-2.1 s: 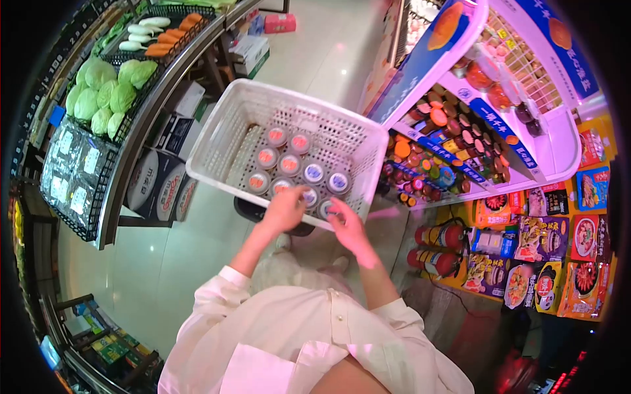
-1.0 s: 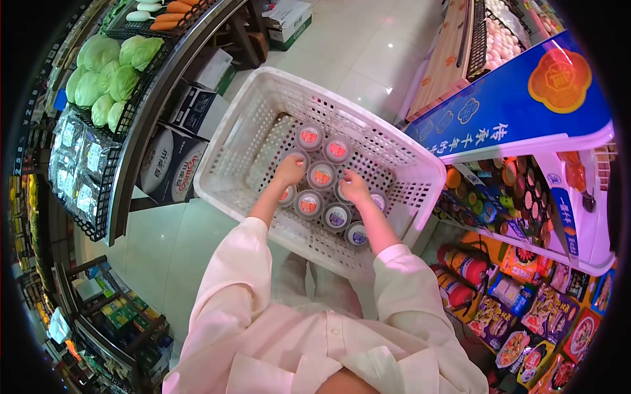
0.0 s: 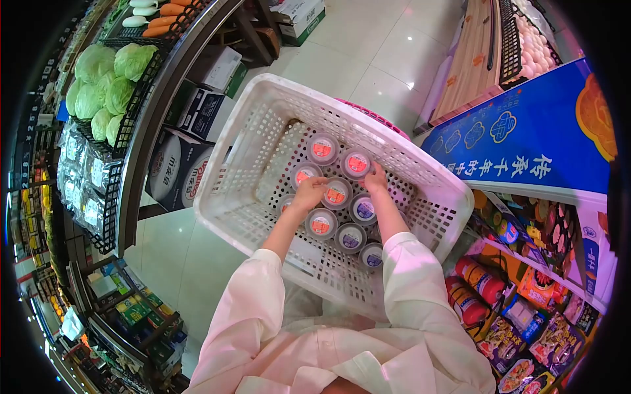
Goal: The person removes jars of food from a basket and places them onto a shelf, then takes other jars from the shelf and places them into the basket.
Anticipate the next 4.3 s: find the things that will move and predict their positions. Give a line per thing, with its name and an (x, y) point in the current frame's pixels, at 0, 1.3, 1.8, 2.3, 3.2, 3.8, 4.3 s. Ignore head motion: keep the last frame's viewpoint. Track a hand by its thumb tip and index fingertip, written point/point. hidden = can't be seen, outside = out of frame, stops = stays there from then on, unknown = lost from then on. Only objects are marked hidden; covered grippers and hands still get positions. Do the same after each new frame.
red-label jar of orange pickles: (356, 164) (474, 392) outside outside hidden hidden hidden
left hand: (327, 187)/(326, 179) outside/(476, 356) outside/(528, 374) outside/(533, 391) unknown
right hand: (369, 172)/(371, 160) outside/(491, 371) outside/(530, 385) outside/(535, 384) unknown

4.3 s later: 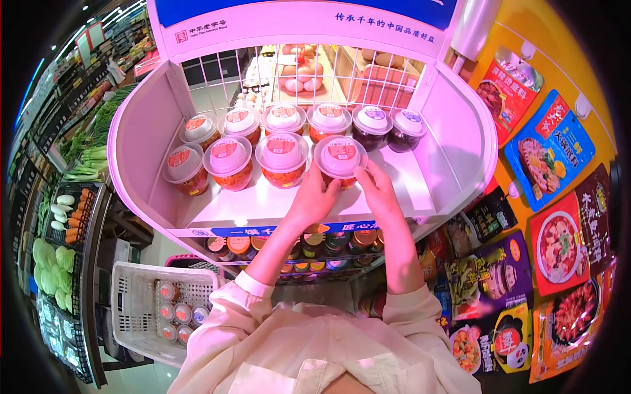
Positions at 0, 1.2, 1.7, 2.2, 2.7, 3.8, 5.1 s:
left hand: (334, 180)/(321, 158) (336, 189)/(311, 161) (337, 189)/(310, 161) (332, 216)/(310, 177) (308, 292)/(310, 267) outside/(247, 390) (191, 329)/(190, 322)
right hand: (355, 167)/(355, 155) (346, 182)/(355, 155) (346, 182)/(354, 155) (354, 176)/(368, 152) (320, 278)/(320, 259) (250, 391)/(243, 377) (206, 309)/(204, 302)

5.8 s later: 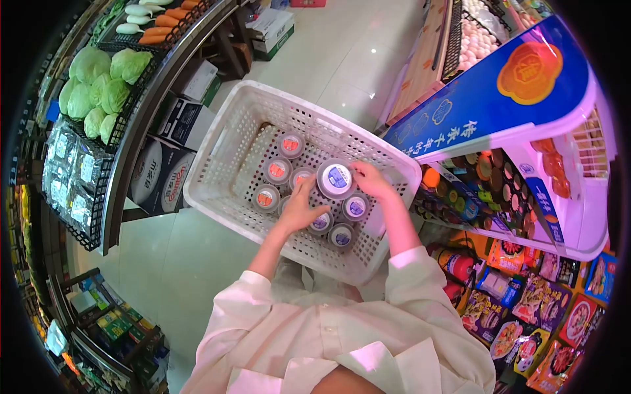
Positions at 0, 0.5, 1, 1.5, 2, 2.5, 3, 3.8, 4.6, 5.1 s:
purple-label jar of dark pickles: (335, 180) (357, 253) (429, 352) (480, 386) outside outside (499, 385) (506, 360) (560, 294) (578, 243)
left hand: (326, 209)/(314, 175) (351, 284)/(358, 229) (421, 374)/(434, 329) outside/(486, 386) outside/(506, 388) outside/(506, 392) outside/(512, 379) (500, 385)/(516, 363) (552, 318)/(573, 292) (574, 263)/(588, 238)
right hand: (354, 177)/(347, 168) (399, 257)/(387, 235) (414, 373)/(445, 321) outside/(494, 360) outside outside outside (486, 383)/(509, 374) (559, 322)/(564, 309) (584, 264)/(587, 252)

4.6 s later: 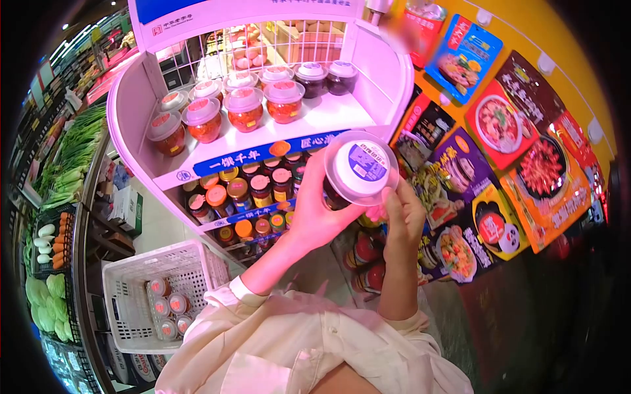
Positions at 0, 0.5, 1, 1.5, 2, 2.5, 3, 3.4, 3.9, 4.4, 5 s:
purple-label jar of dark pickles: (358, 170) (347, 110) (329, 106) (325, 103) (322, 99) stops
left hand: (368, 203)/(341, 146) (336, 128)/(314, 92) (333, 116)/(311, 95) (334, 116)/(306, 94) (334, 116)/(307, 88) (333, 115)/(308, 87) (332, 118)/(317, 85) (319, 149)/(317, 123) (303, 232)/(302, 208) (272, 341)/(269, 317) (170, 342)/(166, 330)
right hand: (387, 189)/(382, 168) (371, 101)/(364, 91) (346, 91)/(338, 87) (341, 95)/(344, 86) (337, 94)/(339, 87) (336, 96)/(338, 86) (339, 93)/(343, 81) (331, 130)/(331, 120) (310, 221)/(311, 204) (274, 330)/(276, 312) (181, 332)/(178, 320)

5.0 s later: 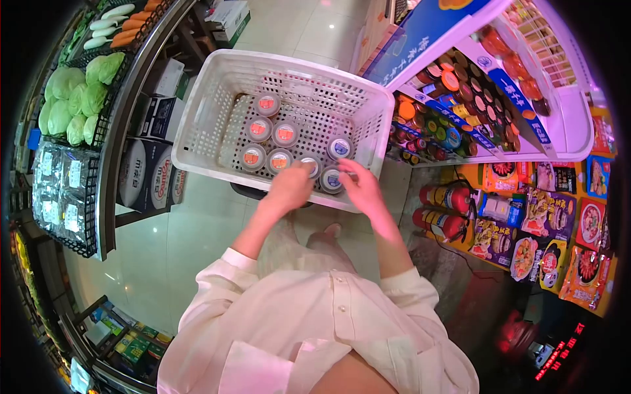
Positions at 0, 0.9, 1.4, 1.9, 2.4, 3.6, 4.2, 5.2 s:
purple-label jar of dark pickles: (309, 167) (308, 168) (312, 147) (326, 133) (367, 174) (535, 289) (541, 269) (583, 191)
left hand: (312, 183)/(313, 164) (300, 176)/(299, 163) (290, 162)/(284, 147) (320, 164)/(309, 103) (355, 162)/(355, 129) (507, 290)/(536, 263) (530, 266)/(533, 238) (564, 197)/(578, 170)
right hand: (341, 176)/(341, 160) (319, 162)/(313, 155) (323, 144)/(319, 135) (348, 125)/(335, 119) (415, 169)/(383, 159) (509, 289)/(537, 262) (530, 283)/(540, 261) (574, 203)/(574, 193)

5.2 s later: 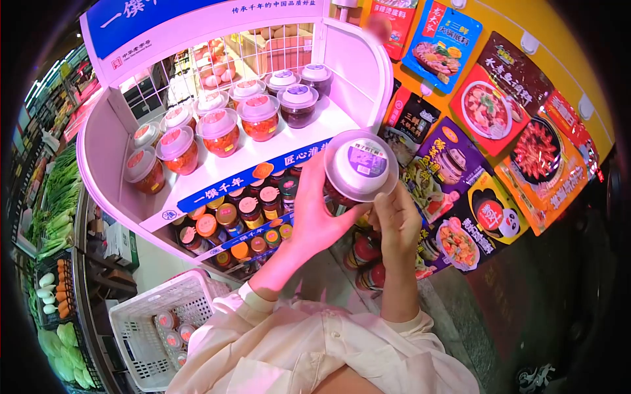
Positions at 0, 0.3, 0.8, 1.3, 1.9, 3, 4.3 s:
purple-label jar of dark pickles: (359, 169) (361, 130) (340, 106) (338, 102) (334, 93) stops
left hand: (365, 204)/(335, 148) (362, 159)/(338, 114) (343, 122)/(330, 109) (347, 120)/(329, 105) (340, 117)/(320, 97) (314, 154)/(314, 135) (341, 368)/(343, 345)
right hand: (378, 196)/(380, 171) (387, 139)/(380, 121) (360, 104)/(362, 90) (347, 110)/(352, 96) (340, 107)/(350, 87) (336, 138)/(336, 124) (348, 352)/(346, 338)

